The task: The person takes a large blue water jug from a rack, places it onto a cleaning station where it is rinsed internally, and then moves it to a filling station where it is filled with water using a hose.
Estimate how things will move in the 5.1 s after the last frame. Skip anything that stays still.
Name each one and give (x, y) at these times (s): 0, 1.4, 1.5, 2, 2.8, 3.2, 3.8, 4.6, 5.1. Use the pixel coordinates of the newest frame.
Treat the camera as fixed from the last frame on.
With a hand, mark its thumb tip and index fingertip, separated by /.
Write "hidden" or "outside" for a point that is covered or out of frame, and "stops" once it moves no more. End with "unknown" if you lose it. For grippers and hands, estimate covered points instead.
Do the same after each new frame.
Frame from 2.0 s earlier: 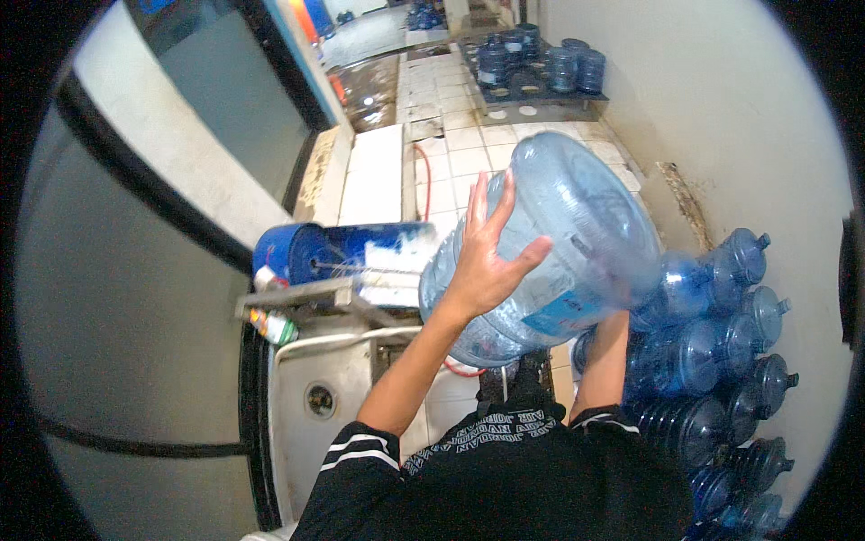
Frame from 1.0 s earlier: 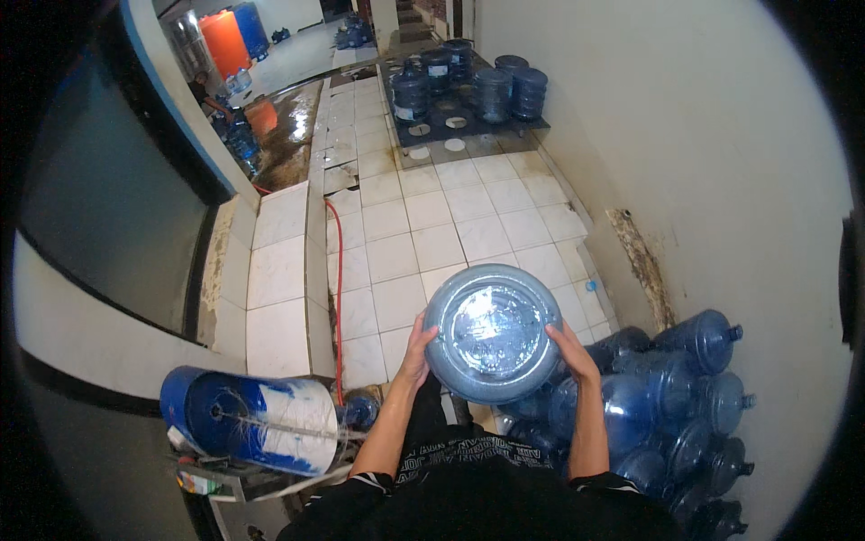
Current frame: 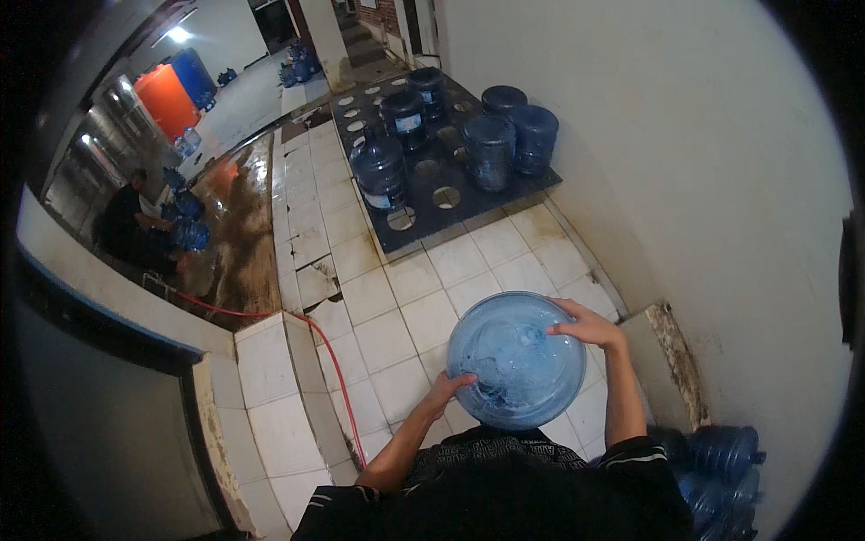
large blue water jug: (515, 360) (430, 107) (433, 104) (460, 105) (462, 123) stops
left hand: (475, 378)/(474, 368) (413, 106)/(412, 121) (416, 104)/(414, 118) (447, 107)/(445, 119) (460, 128)/(453, 146) (444, 154)/(445, 158) (513, 180)/(512, 195) (566, 349)/(560, 357) (630, 436)/(622, 440)
right hand: (550, 332)/(542, 302) (545, 222)/(548, 239) (544, 228)/(547, 244) (564, 214)/(571, 226) (563, 216)/(570, 228) (549, 208)/(553, 213) (518, 170)/(541, 173) (453, 410)/(443, 432) (436, 464)/(435, 486)

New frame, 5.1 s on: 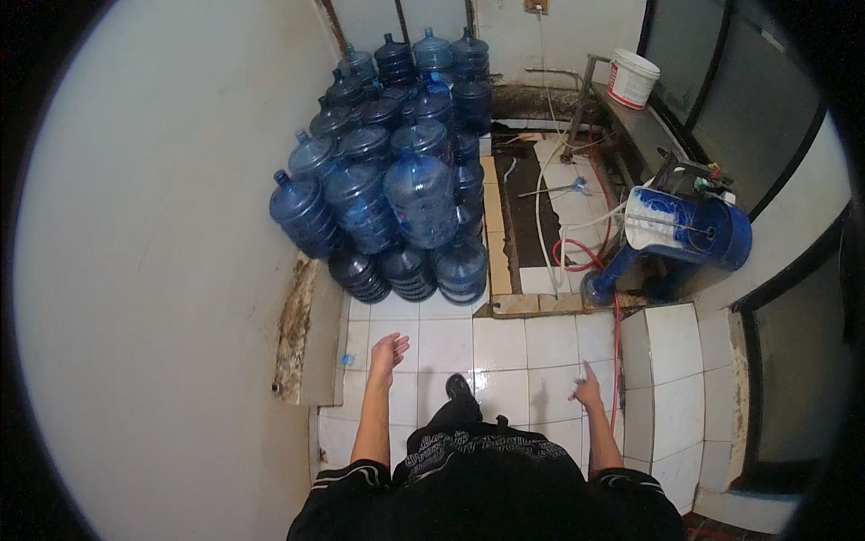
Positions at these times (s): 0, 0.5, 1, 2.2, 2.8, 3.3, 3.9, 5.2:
large blue water jug: (420, 199) (420, 199) (419, 198) (569, 226) (621, 274) (592, 227) (532, 219) (623, 232)
left hand: (390, 336)/(397, 334) (403, 195)/(399, 199) (409, 163)/(387, 166) (579, 124)/(581, 133) (674, 193)/(672, 204) (676, 215)/(666, 224) (612, 240)/(605, 244) (679, 218)/(687, 224)
right hand: (570, 388)/(578, 364) (573, 397)/(586, 393) (565, 333)/(580, 327) (599, 306)/(582, 305) (602, 347)/(594, 339) (532, 211)/(532, 224) (484, 191)/(480, 201) (605, 219)/(578, 231)

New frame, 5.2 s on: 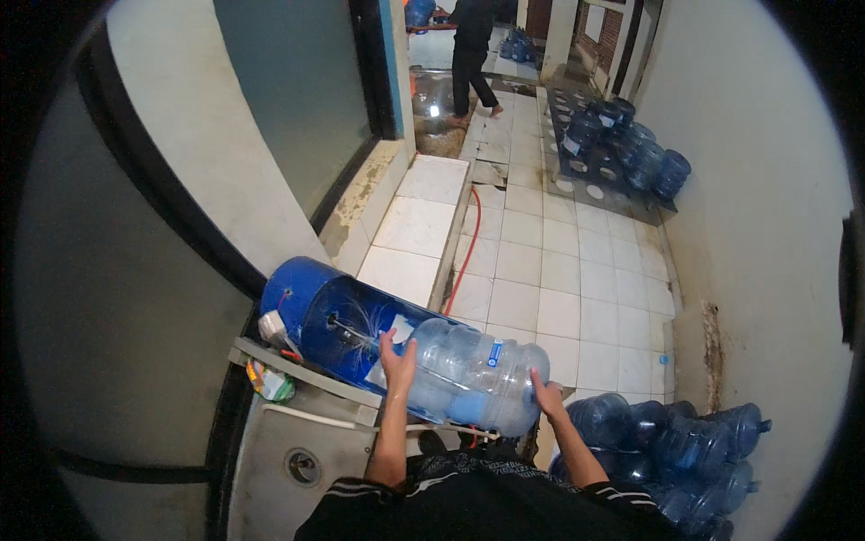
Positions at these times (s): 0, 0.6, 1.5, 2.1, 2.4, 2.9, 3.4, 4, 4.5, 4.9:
large blue water jug: (473, 377) (419, 357) stops
left hand: (408, 340)/(388, 332) (298, 324)/(263, 315) (306, 333)/(264, 310) (304, 333)/(261, 315) (303, 332)/(261, 315) (302, 331)/(260, 317) (303, 331)/(269, 325) stops
right hand: (532, 371)/(543, 384) (473, 364)/(490, 376) (473, 349)/(491, 367) (479, 337)/(492, 356) (460, 378)/(485, 377) (446, 417)/(481, 394) (468, 359)/(494, 365) (483, 332)/(492, 351) (459, 382)/(493, 370) (466, 384)/(492, 375)

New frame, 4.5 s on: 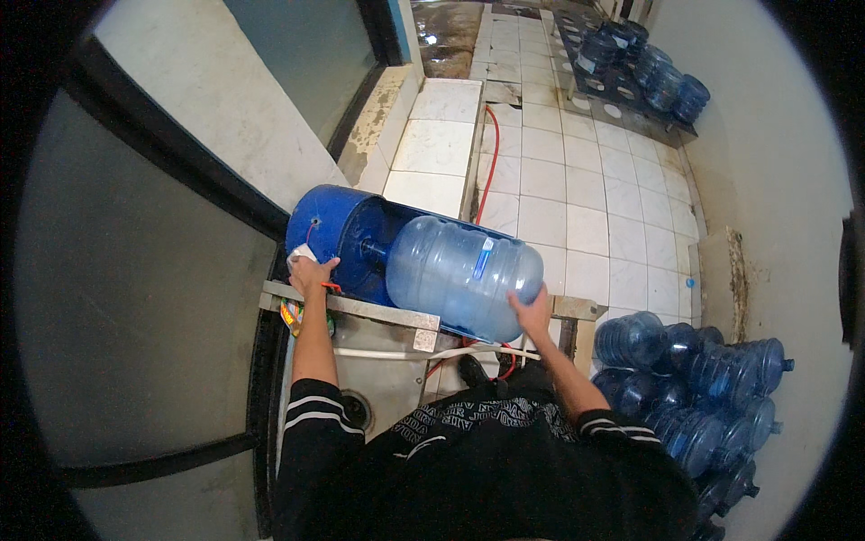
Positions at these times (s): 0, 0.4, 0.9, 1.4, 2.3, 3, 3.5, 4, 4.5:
large blue water jug: (462, 277) (462, 277) (461, 277) (463, 275) (488, 286) (592, 337) (692, 310) (729, 290) (715, 269)
left hand: (337, 262)/(297, 263) (334, 262)/(298, 265) (335, 262)/(301, 265) (335, 261)/(296, 260) (348, 234)/(314, 228) (523, 295)/(538, 304) (633, 336)/(639, 313) (657, 332)/(660, 303) (601, 302)/(627, 286)
right hand: (508, 296)/(540, 283) (515, 299)/(537, 289) (509, 289)/(534, 282) (498, 330)/(533, 300) (535, 317)/(561, 307) (632, 370)/(660, 359) (730, 350)/(762, 308) (760, 371)/(797, 302) (767, 372)/(817, 290)

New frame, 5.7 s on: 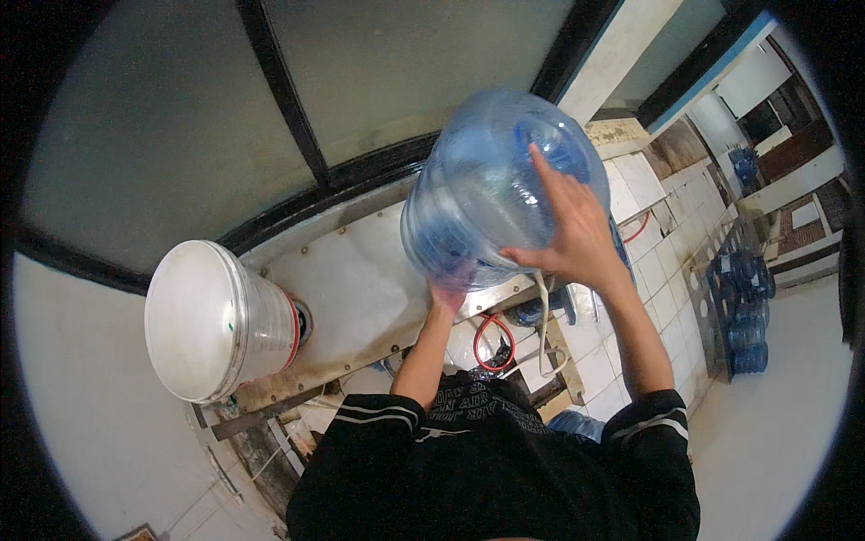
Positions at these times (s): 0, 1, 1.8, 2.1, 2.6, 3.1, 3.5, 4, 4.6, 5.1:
large blue water jug: (500, 189) (474, 202) (472, 205) (468, 208) (475, 210) (468, 209) (454, 207) (456, 208) (464, 208) (454, 206)
left hand: (432, 256)/(450, 245) (458, 242)/(400, 226) (436, 225)/(401, 192) (430, 227)/(397, 193) (445, 228)/(400, 208) (435, 234)/(384, 226) (389, 218)/(334, 210) (383, 214)/(330, 195) (406, 233)/(352, 229) (395, 237)/(334, 242)
right hand: (514, 252)/(542, 146) (551, 160)/(555, 169) (553, 174)/(551, 183) stops

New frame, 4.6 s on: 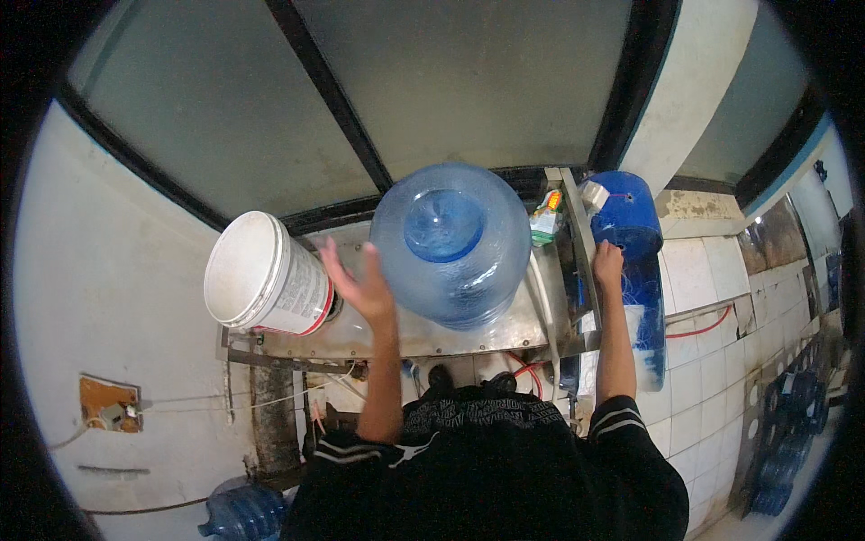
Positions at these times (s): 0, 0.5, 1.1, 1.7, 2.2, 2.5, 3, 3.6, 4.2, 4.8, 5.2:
white water hose: (546, 308) (546, 308) (546, 308) (546, 308) (572, 291) (685, 287) (662, 343) (666, 423) (585, 323) (607, 403) (565, 442)
left hand: (386, 253)/(349, 239) (377, 254)/(334, 245) (413, 274)/(365, 261) (418, 261)/(384, 224) (418, 258)/(386, 215) (413, 225)/(408, 180) (483, 212)/(484, 160) (509, 304)/(534, 275) (430, 215)/(412, 179) (419, 218)/(406, 182) (411, 229)/(387, 203)
right hand: (604, 238)/(599, 249) (603, 238)/(597, 246) (604, 250)/(600, 243) (557, 258)/(572, 241) (572, 338)/(571, 349) (619, 458)/(595, 465) outside/(576, 536) outside (587, 483)/(567, 491) outside outside

